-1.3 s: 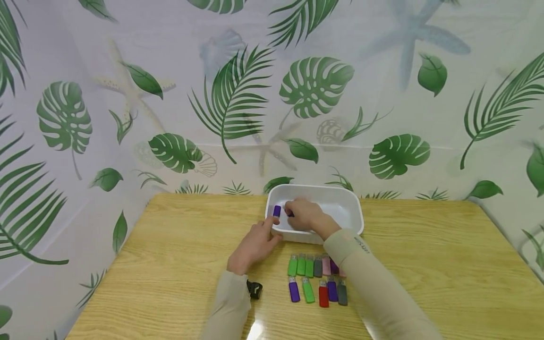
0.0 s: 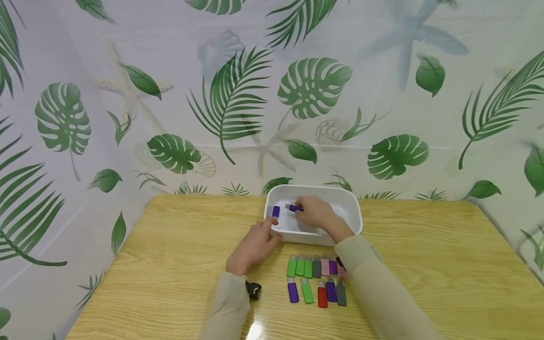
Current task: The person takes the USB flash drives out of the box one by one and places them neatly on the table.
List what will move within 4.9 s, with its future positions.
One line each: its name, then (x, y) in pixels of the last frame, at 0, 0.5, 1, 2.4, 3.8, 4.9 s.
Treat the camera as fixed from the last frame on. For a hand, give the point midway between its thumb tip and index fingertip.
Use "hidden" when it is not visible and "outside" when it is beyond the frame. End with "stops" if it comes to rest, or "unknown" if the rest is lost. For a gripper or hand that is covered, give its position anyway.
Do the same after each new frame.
purple USB flash drive: (294, 208) (308, 195) (318, 209) hidden (282, 270) (282, 270)
right hand: (304, 209) (315, 198) (325, 211) (286, 265) (293, 284) (309, 291)

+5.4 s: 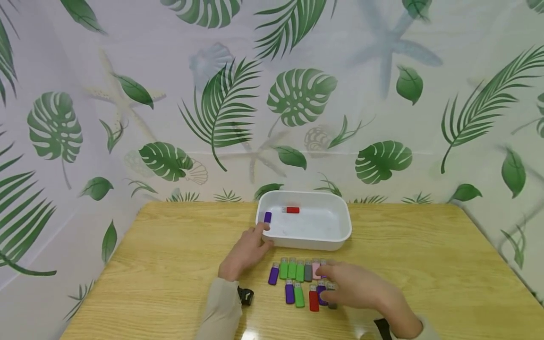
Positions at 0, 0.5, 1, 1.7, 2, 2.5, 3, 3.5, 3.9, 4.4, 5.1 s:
red USB flash drive: (292, 210) (292, 210) (292, 210) (292, 210) (292, 210) (292, 210) (289, 209) (287, 209) (289, 217) (285, 219) (291, 225)
right hand: (322, 277) (327, 273) (330, 259) (321, 225) (312, 217) (302, 214) (299, 213) (297, 212) (295, 214) (293, 217) (300, 224)

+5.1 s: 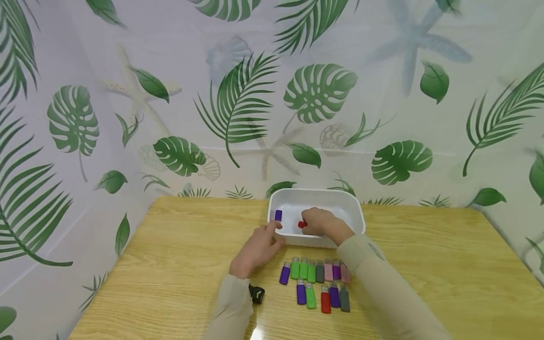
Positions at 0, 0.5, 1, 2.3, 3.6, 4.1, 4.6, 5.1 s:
purple USB flash drive: (285, 274) (285, 274) (285, 274) (285, 274) (285, 274) (285, 274) (285, 280) (287, 285)
red USB flash drive: (303, 224) (306, 213) (314, 215) (281, 302) (281, 301) (284, 301) stops
right hand: (312, 224) (312, 214) (319, 214) (290, 288) (286, 288) (289, 285) (289, 280) (292, 284)

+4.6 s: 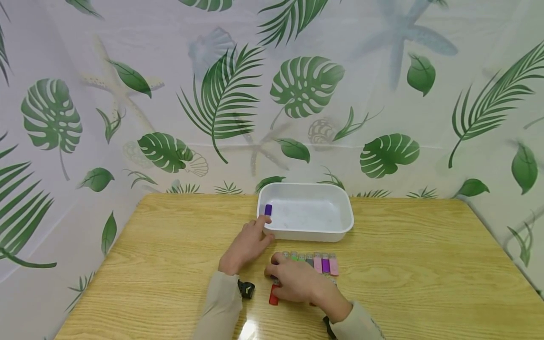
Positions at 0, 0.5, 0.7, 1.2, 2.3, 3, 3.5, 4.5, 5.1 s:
purple USB flash drive: (268, 211) (268, 211) (268, 211) (268, 211) (268, 211) (268, 211) (268, 211) (278, 221) (287, 218)
right hand: (279, 275) (281, 279) (280, 276) (297, 256) (316, 231) (288, 211) (284, 213) (286, 218) (294, 215)

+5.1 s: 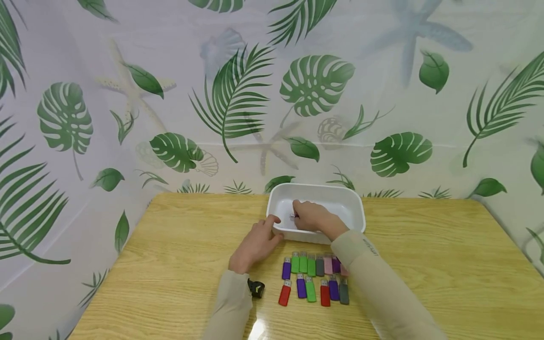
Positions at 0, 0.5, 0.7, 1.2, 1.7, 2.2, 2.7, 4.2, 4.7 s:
purple USB flash drive: (296, 215) (308, 216) (323, 216) (339, 219) (340, 223) (341, 226) (343, 233) (352, 270) (363, 289)
right hand: (303, 213) (308, 216) (321, 216) (337, 217) (338, 223) (339, 227) (342, 235) (353, 267) (355, 270)

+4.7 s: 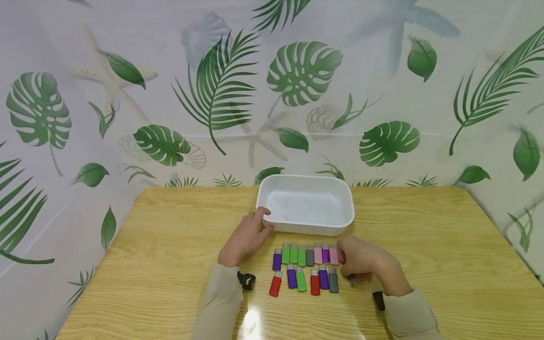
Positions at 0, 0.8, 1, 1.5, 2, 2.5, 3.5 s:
right hand: (344, 260) (339, 256) (339, 256) (338, 256) (338, 256) (338, 256) (338, 250)

